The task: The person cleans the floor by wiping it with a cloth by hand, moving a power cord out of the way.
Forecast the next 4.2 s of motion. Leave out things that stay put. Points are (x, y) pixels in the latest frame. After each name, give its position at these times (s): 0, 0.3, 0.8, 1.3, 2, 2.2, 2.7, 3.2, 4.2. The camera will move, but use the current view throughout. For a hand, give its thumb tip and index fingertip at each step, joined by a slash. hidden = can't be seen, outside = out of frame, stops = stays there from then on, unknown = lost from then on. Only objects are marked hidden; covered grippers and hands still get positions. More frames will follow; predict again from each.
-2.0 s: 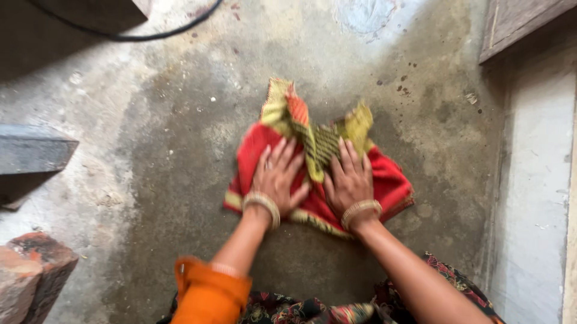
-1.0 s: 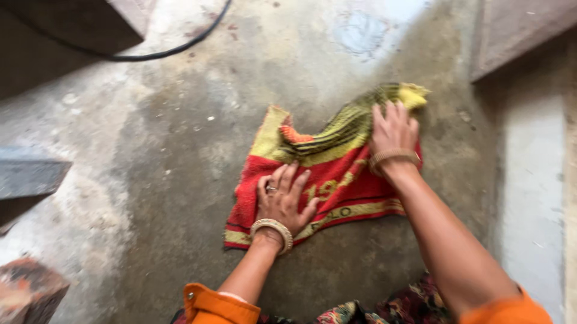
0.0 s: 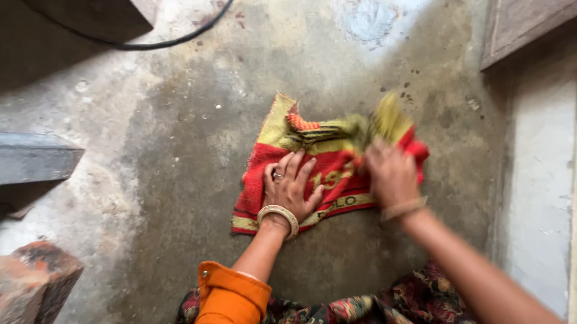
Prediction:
red and yellow cloth with brownish reverse: (326, 169) (318, 181) (329, 167) (328, 163) (319, 164) (334, 174) (349, 179) (313, 163) (367, 194)
left hand: (321, 191)/(311, 162) (320, 192)/(310, 164) (318, 186)/(308, 158) (319, 189)/(308, 161) (318, 191)/(309, 166) (317, 191)/(310, 166) (326, 199)/(324, 163) (326, 196)/(320, 169) (374, 210)/(373, 182)
right hand: (377, 169)/(370, 152) (365, 184)/(360, 168) (389, 81)/(394, 82) (385, 66)/(387, 68) (360, 68)/(362, 75) (442, 136)/(452, 137) (475, 139)/(478, 140) (260, 113)/(259, 108) (421, 191)/(436, 184)

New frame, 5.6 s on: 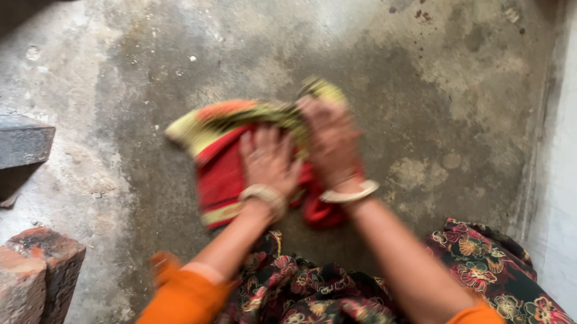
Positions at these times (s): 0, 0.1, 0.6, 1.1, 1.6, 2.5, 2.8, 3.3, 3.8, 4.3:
red and yellow cloth with brownish reverse: (275, 155) (321, 136) (422, 144) (241, 57) (209, 230) (306, 99) (277, 81) (303, 122) (315, 66) (289, 25)
left hand: (299, 160)/(287, 133) (348, 148)/(342, 115) (425, 183)/(444, 145) (239, 67)/(228, 34) (226, 259)/(211, 229) (290, 105)/(267, 63) (284, 101)/(267, 68) (297, 136)/(270, 100) (292, 74)/(272, 18) (291, 43)/(266, 6)
right hand: (304, 127)/(304, 103) (368, 100)/(370, 81) (481, 119)/(513, 108) (234, 21)/outside (210, 248)/(193, 221) (363, 31)/outside (258, 14)/outside (326, 75)/(339, 37) outside outside

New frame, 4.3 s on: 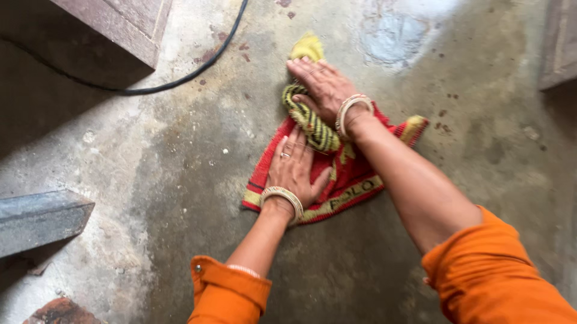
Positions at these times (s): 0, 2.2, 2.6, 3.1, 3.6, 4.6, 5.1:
red and yellow cloth with brownish reverse: (329, 153) (332, 134) (318, 320) outside (364, 270) (320, 300) (308, 251)
left hand: (330, 171)/(310, 136) (329, 135)/(319, 100) outside/(305, 287) (274, 316)/(272, 294) (217, 279)/(213, 267) outside (256, 235)/(231, 204)
right hand: (293, 96)/(289, 62) (334, 115)/(345, 91) (315, 313)/(316, 274) (389, 312)/(393, 298) outside/(419, 317) outside/(414, 317) (320, 234)/(340, 189)

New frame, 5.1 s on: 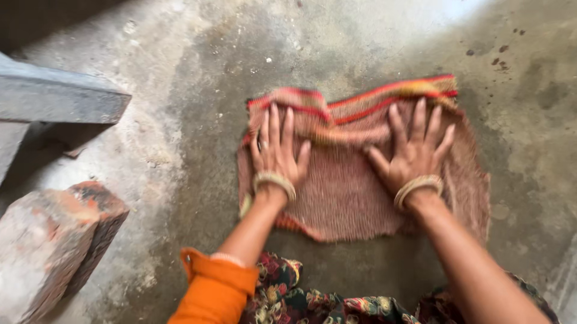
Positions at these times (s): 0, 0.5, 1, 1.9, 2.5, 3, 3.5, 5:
red and yellow cloth with brownish reverse: (356, 162) (352, 53) (369, 59) (360, 59) (282, 269) (308, 241) (380, 145) (345, 190)
left hand: (307, 143)/(287, 109) (310, 24)/(293, 3) (322, 34)/outside (327, 31)/(314, 1) (250, 262)/(249, 223) (282, 231)/(295, 190) (348, 135)/(357, 104) (309, 215)/(312, 187)
right hand: (368, 149)/(396, 106) (366, 26)/outside (374, 43)/(400, 5) (383, 50)/(401, 39) (306, 294)/(323, 270) (325, 263)/(334, 237) (419, 136)/(439, 119) (325, 148)/(345, 115)

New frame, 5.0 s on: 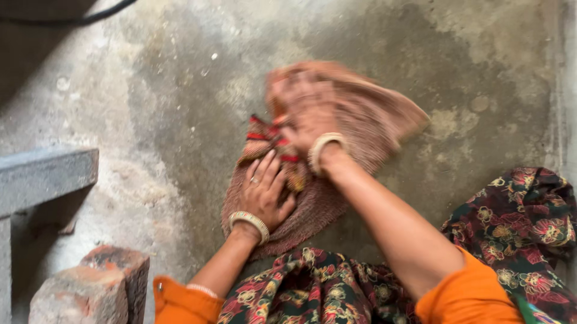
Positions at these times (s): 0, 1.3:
red and yellow cloth with brownish reverse: (316, 157) outside
left hand: (291, 195)/(283, 168) outside
right hand: (282, 124)/(285, 84) outside

